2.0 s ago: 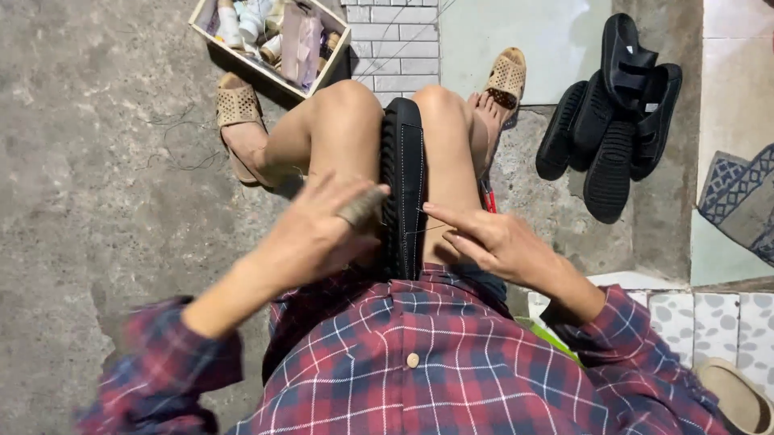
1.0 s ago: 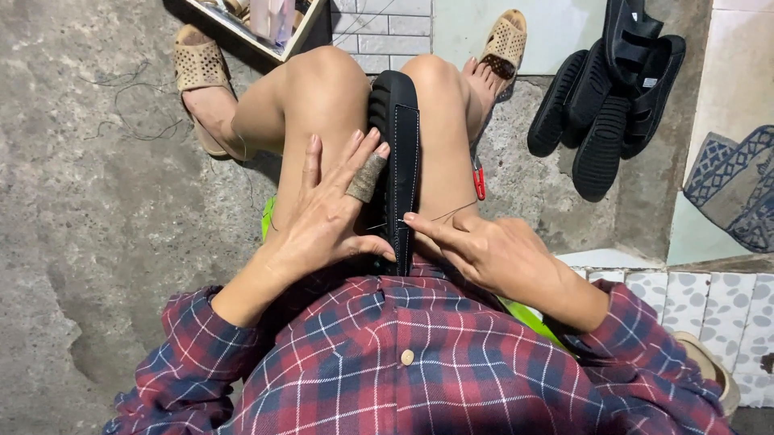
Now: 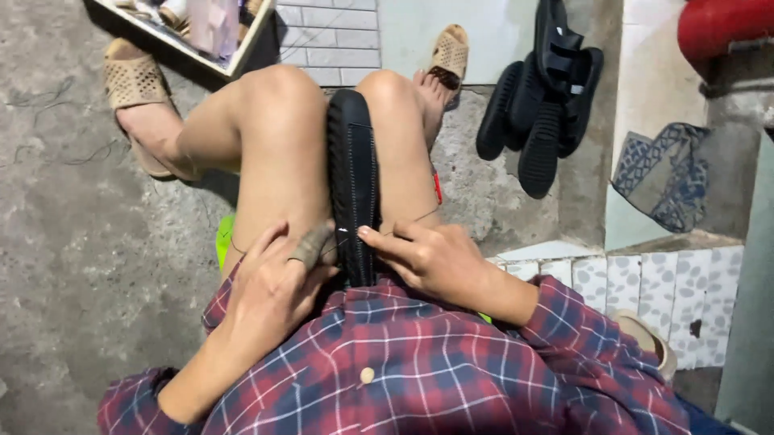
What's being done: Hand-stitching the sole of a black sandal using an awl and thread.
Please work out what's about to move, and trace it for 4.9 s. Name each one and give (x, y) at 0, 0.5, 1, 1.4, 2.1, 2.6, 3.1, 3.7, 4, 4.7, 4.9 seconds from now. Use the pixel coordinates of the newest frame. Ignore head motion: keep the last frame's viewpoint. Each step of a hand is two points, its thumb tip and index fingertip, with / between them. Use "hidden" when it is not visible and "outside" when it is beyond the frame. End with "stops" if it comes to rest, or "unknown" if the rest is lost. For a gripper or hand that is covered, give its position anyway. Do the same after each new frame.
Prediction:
wooden-handled stitching awl: (380, 234) (381, 238) (383, 237) (429, 226) (411, 250) (400, 252) (391, 250) (435, 276) (582, 260) (407, 222) (407, 219)
dark sewing thread: (418, 217) (431, 222) (422, 221) (396, 231) (392, 231) (392, 227) (389, 227) (391, 237) (382, 233) (378, 240) (379, 242)
left hand: (342, 270)/(327, 228) (334, 272)/(349, 267) (350, 243)/(331, 239) (342, 241)/(317, 246) (352, 233)/(356, 209) (359, 257)/(369, 244) (351, 268)/(357, 256) (348, 263)/(353, 239) (323, 255)/(310, 256) (348, 112)/(352, 122) (363, 40)/(369, 53)
right hand: (382, 256)/(357, 236) (385, 257)/(361, 234) (385, 255)/(362, 237) (457, 258)/(419, 233) (425, 265)/(408, 254) (400, 264)/(402, 261) (393, 264)/(394, 260) (442, 283)/(424, 279) (543, 268)/(588, 238) (379, 252)/(379, 246) (377, 243)/(385, 244)

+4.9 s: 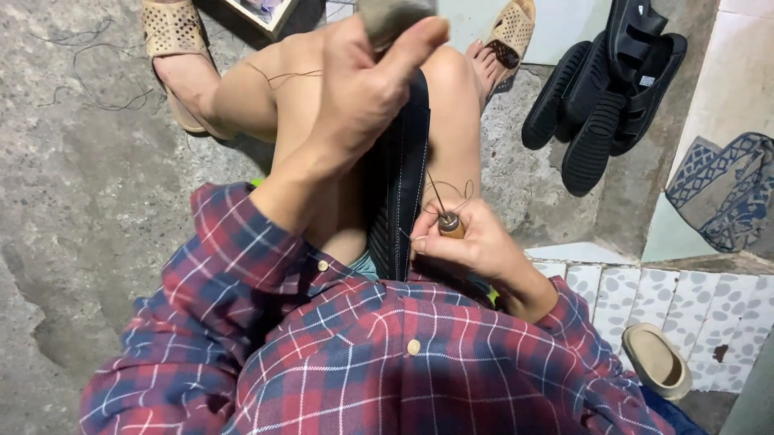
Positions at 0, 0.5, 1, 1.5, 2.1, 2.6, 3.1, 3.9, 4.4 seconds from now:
wooden-handled stitching awl: (447, 220) (476, 201) (429, 220) (428, 222) (423, 218) (422, 225) (429, 224) (475, 198) (534, 169)
dark sewing thread: (411, 236) (435, 195) (449, 189) (449, 189) (449, 189) (439, 185) (440, 186) (424, 195) (439, 223)
left hand: (435, 21)/(439, 35) (339, 10)/(333, 11) (388, 256)/(364, 175) (401, 257)/(340, 222) (401, 249)/(343, 214) (351, 267)/(337, 268) (383, 222)/(378, 202) (349, 216)/(320, 224) (376, 204)/(381, 169)
right hand: (412, 241)/(420, 242) (457, 213)/(445, 193) (447, 245)/(417, 216) (451, 246)/(413, 213) (421, 235)/(402, 211) (424, 242)/(400, 225) (426, 238)/(408, 221) (439, 219)/(462, 162) (514, 165)/(529, 125)

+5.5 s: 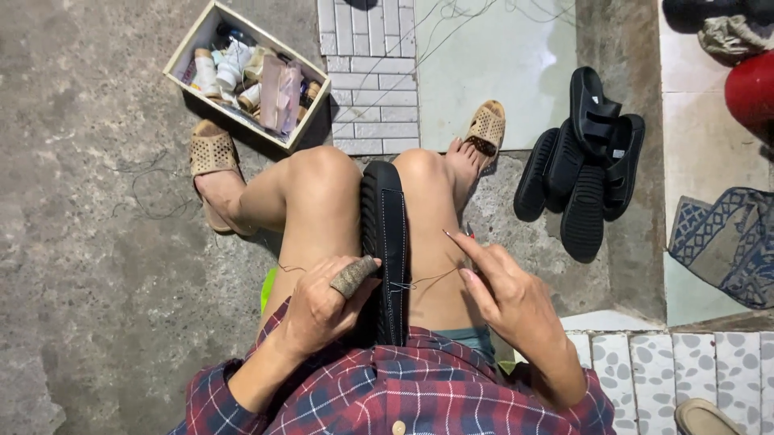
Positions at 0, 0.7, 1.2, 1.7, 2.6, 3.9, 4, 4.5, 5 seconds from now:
wooden-handled stitching awl: (474, 251) (457, 302) (439, 314) (434, 314) (436, 306) (475, 299) (428, 298) (427, 268) (454, 249)
dark sewing thread: (426, 279) (420, 282) (409, 285) (408, 281) (411, 283) (408, 286) (407, 274) (394, 287) (424, 265)
left hand: (378, 278)/(377, 262) (376, 297)/(370, 271) (377, 295)/(369, 269) (369, 283)/(342, 287) (368, 294)/(350, 294) (330, 282)/(352, 287) (325, 259)/(345, 280) (360, 145)/(369, 184) (310, 143)/(298, 171)
right hand: (465, 275)/(457, 240) (452, 329)/(443, 289) (442, 340)/(427, 305) (437, 339)/(423, 305) (437, 323)/(425, 296) (455, 300)/(453, 281) (416, 307)/(416, 285) (402, 299)/(407, 297) (440, 263)/(430, 242)

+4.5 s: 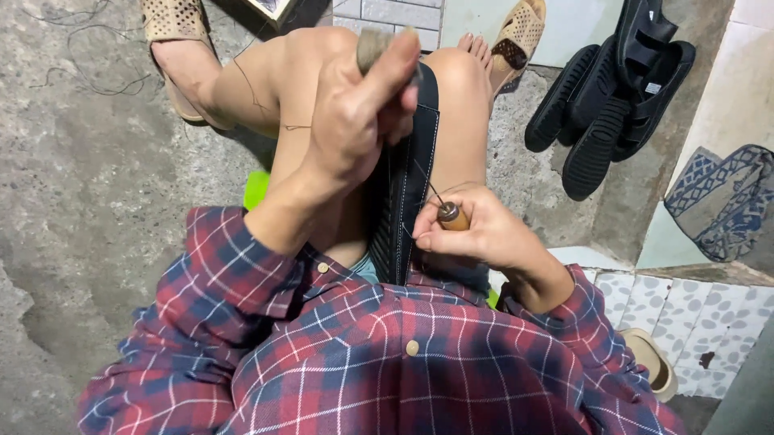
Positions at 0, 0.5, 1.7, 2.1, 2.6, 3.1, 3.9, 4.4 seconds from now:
wooden-handled stitching awl: (449, 211) (486, 194) (444, 224) (431, 212) (430, 220) (438, 223) (512, 227) (543, 207)
dark sewing thread: (409, 230) (449, 209) (459, 194) (459, 194) (385, 225) (395, 207) (436, 220) (441, 222)
left hand: (409, 38)/(408, 101) (323, 20)/(302, 62) (408, 249)/(366, 183) (407, 249)/(368, 178) (352, 252)/(344, 252) (374, 222)/(381, 195) (324, 143)/(305, 164) (398, 223)/(386, 194)
right hand: (415, 243)/(421, 240) (467, 209)/(457, 180) (456, 249)/(421, 211) (435, 232)/(411, 211) (431, 237)/(408, 222) (432, 239)/(407, 216) (507, 230)/(502, 176) (522, 212)/(524, 189)

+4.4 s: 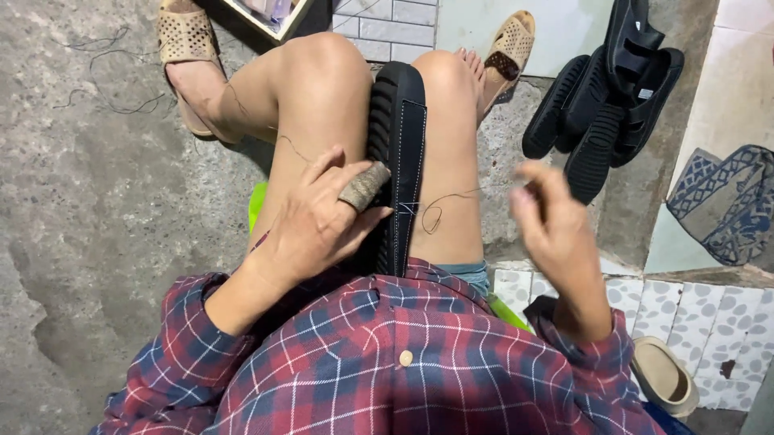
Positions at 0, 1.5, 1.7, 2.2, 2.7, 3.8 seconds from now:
wooden-handled stitching awl: (530, 193) (476, 229) (439, 228) (443, 184) (440, 203) (435, 201)
dark sewing thread: (433, 213) (419, 208) (414, 209) (409, 196) (413, 190) (450, 199)
left hand: (389, 210)/(378, 183) (363, 204)/(381, 213) (359, 158)/(374, 186) (431, 16)/(409, 72) (284, 48)/(257, 92) (405, 226)/(347, 193)
right hand: (510, 199)/(511, 177) (443, 237)/(459, 200) (420, 233)/(420, 219) (410, 206)/(414, 206) (448, 220)/(428, 187) (440, 224)/(413, 192)

